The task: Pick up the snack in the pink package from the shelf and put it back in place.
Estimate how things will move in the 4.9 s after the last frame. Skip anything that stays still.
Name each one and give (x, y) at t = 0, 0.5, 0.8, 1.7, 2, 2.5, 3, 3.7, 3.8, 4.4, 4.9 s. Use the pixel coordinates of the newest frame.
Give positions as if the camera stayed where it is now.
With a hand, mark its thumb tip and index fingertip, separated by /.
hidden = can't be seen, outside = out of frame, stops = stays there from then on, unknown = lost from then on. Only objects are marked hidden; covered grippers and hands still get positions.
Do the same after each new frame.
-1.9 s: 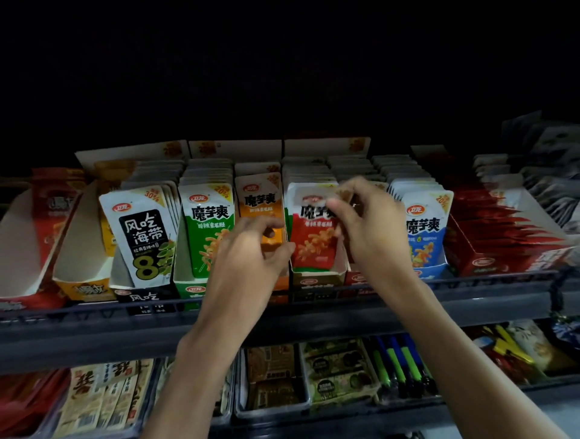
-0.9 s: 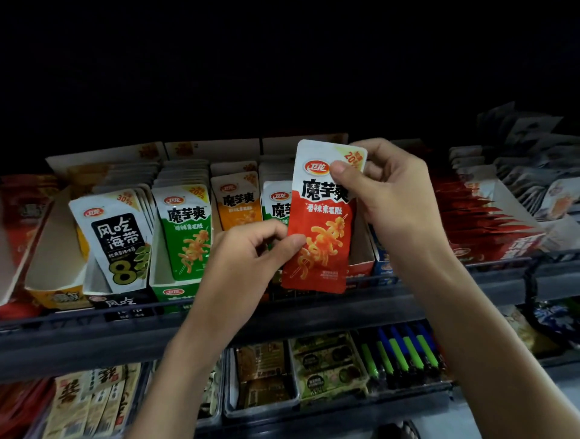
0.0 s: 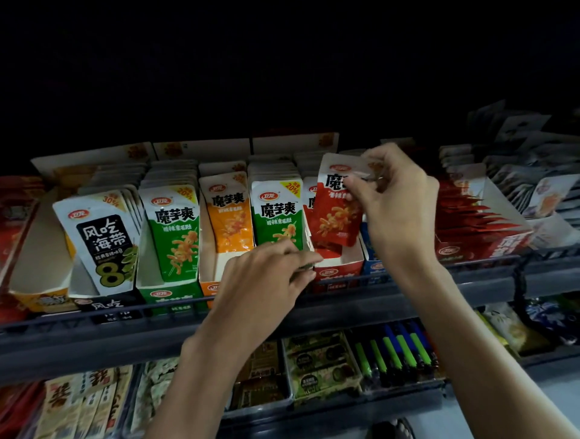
red konjac snack packet: (339, 201) (324, 218) (324, 220) (321, 215) (316, 214) (320, 222) stops
green konjac snack packet: (279, 221) (279, 221) (279, 221) (279, 221) (279, 221) (279, 221) (263, 235) (274, 209) (269, 211) (170, 190) (141, 240)
left hand: (319, 264)/(327, 246) (314, 265)/(323, 251) (314, 266)/(322, 251) (317, 268)/(324, 252) (316, 269)/(324, 255) (253, 225)/(263, 225) (248, 228)/(249, 221) (265, 221)/(273, 244) (260, 218)/(269, 242) (137, 209)/(155, 217) (136, 258)/(128, 244)
right hand: (349, 172)/(360, 157) (332, 190)/(340, 181) (337, 202)/(336, 198) (324, 226)/(318, 219) (325, 215)/(316, 212) (291, 207)/(290, 175) (286, 203)/(291, 204) (310, 163)/(305, 164) (305, 164)/(298, 165) (215, 167)/(210, 163) (158, 206)/(160, 208)

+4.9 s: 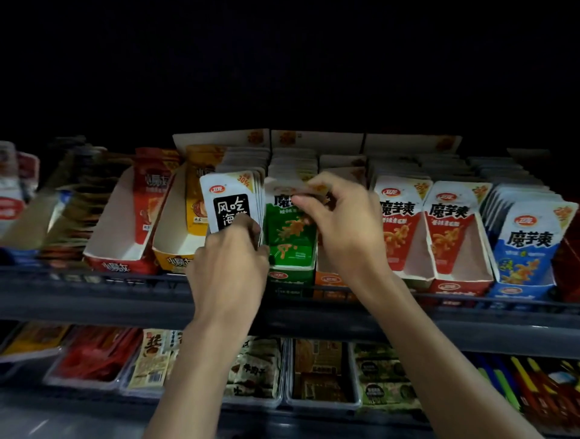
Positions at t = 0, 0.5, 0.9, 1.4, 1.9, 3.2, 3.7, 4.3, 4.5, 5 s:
red konjac snack packet: (399, 224) (399, 224) (399, 224) (399, 224) (399, 224) (497, 237) (497, 216) (522, 194) (515, 198) (460, 230)
left hand: (262, 238)/(256, 224) (255, 243)/(276, 218) (269, 241)/(278, 211) (278, 235)/(274, 213) (355, 239)/(367, 230) (479, 258)/(431, 276) (444, 249)/(443, 259) (450, 277)/(451, 273) (448, 277)/(449, 272) (445, 279)/(449, 268)
right hand: (295, 193)/(295, 195) (295, 204)/(299, 186) (313, 200)/(324, 169) (314, 210)/(305, 184) (416, 192)/(414, 173) (501, 164)/(496, 169) (517, 170)/(515, 175) (559, 160)/(552, 164) (543, 163)/(542, 168) (472, 212)/(476, 214)

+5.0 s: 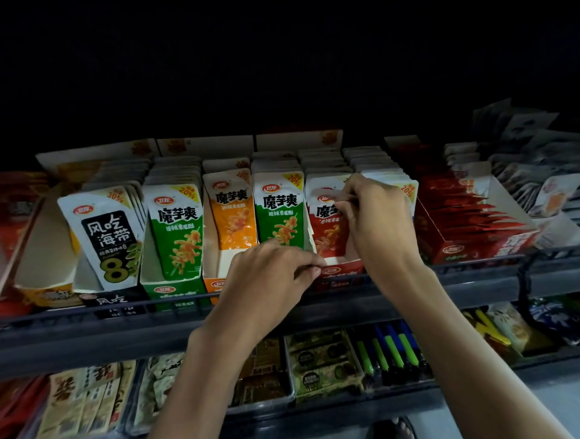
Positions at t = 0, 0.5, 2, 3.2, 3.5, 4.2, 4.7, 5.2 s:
green konjac snack packet: (281, 213) (281, 213) (271, 225) (245, 216) (185, 187) (157, 239) (167, 233) (167, 227)
left hand: (320, 264)/(326, 252) (317, 263)/(326, 250) (243, 230)/(252, 231) (227, 216)/(231, 254) (152, 204)/(169, 226) (132, 256)/(129, 243) (157, 248)/(165, 229) (160, 249)/(164, 232)
right hand: (340, 198)/(343, 199) (328, 209)/(327, 202) (284, 201)/(291, 187) (263, 171)/(261, 185) (212, 165)/(208, 168) (165, 213)/(170, 214) (178, 215)/(193, 186) (193, 211)/(199, 197)

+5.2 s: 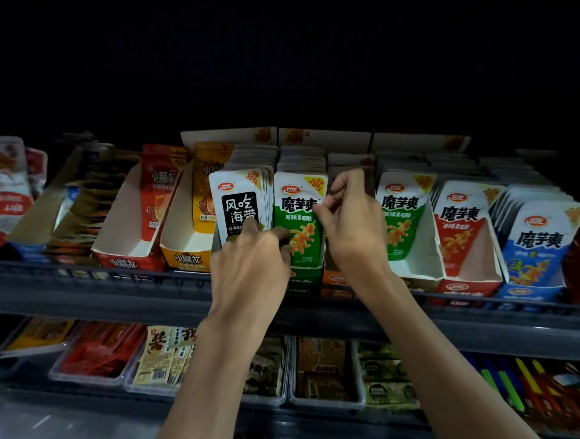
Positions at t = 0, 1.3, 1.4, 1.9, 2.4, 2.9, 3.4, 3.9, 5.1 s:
green konjac snack packet: (401, 215) (401, 215) (401, 215) (409, 227) (436, 199) (446, 248) (427, 237) (339, 182) (300, 221)
left hand: (288, 235)/(289, 219) (387, 250)/(386, 246) (386, 249)/(385, 244) (384, 249)/(386, 244) (395, 232)/(388, 211) (427, 222)/(375, 257) (394, 207)/(363, 248) (260, 178)/(274, 182) (294, 234)/(292, 214)
right hand: (318, 203)/(330, 190) (429, 205)/(432, 173) (427, 210)/(430, 176) (418, 202)/(424, 201) (465, 165)/(458, 169) (445, 170)/(446, 174) (419, 180)/(415, 180) (351, 171)/(343, 160) (308, 205)/(325, 181)

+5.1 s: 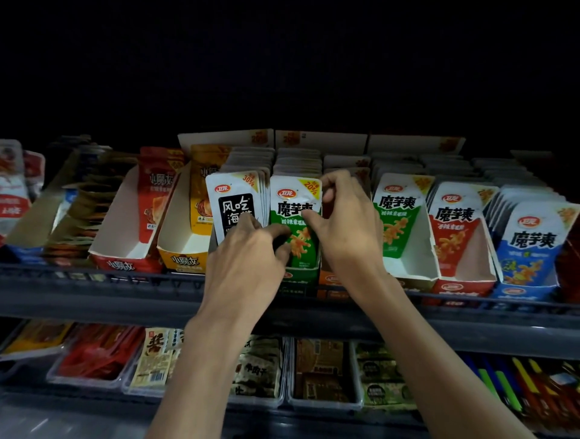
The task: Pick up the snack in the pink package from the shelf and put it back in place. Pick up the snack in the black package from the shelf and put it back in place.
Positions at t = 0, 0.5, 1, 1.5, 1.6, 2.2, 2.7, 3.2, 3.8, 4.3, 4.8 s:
green konjac snack packet: (295, 223) (307, 215) (307, 215) (307, 215) (307, 215) (307, 215) (307, 215) hidden hidden hidden hidden
green konjac snack packet: (397, 215) (397, 215) (413, 225) (467, 183) (474, 186) (423, 232) (365, 184) (299, 219) (297, 222) (296, 223) (288, 219)
left hand: (290, 235)/(288, 216) (293, 230)/(292, 209) (365, 241)/(373, 232) (393, 226)/(380, 202) (402, 223)/(388, 198) (393, 227)/(375, 257) (293, 191)/(306, 203) (283, 221)/(274, 214) (294, 241)/(281, 226) (290, 243)/(288, 244) (275, 260)/(276, 256)
right hand: (304, 207)/(321, 183) (407, 184)/(414, 158) (418, 194)/(421, 186) (471, 154)/(467, 153) (471, 150)/(463, 150) (422, 173)/(411, 178) (375, 167)/(372, 167) (302, 197)/(304, 189) (298, 221)/(320, 190) (308, 226)/(315, 199) (303, 251)/(275, 255)

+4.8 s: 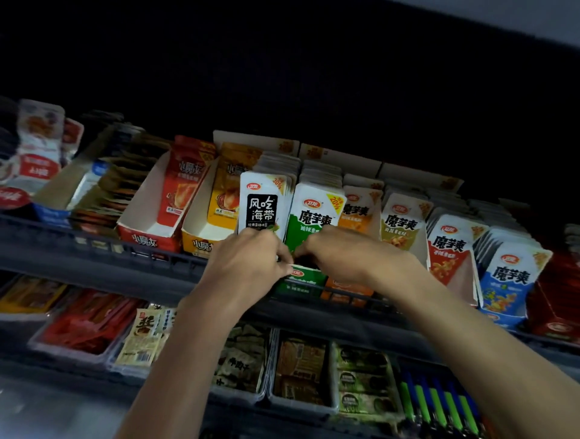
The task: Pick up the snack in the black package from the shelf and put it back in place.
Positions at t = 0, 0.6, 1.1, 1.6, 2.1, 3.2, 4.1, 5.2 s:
left hand: (293, 257)/(293, 254) (298, 258)/(294, 257) (306, 255)/(292, 261) (307, 254)/(292, 264) (309, 249)/(295, 255) (342, 246)/(336, 243) (344, 270)/(346, 256) (344, 269)/(341, 267)
right hand: (314, 254)/(287, 254) (309, 251)/(292, 249) (315, 236)/(316, 181) (308, 243)/(310, 176) (309, 245)/(312, 174) (370, 217)/(367, 167) (364, 219)/(364, 177) (343, 258)/(343, 241)

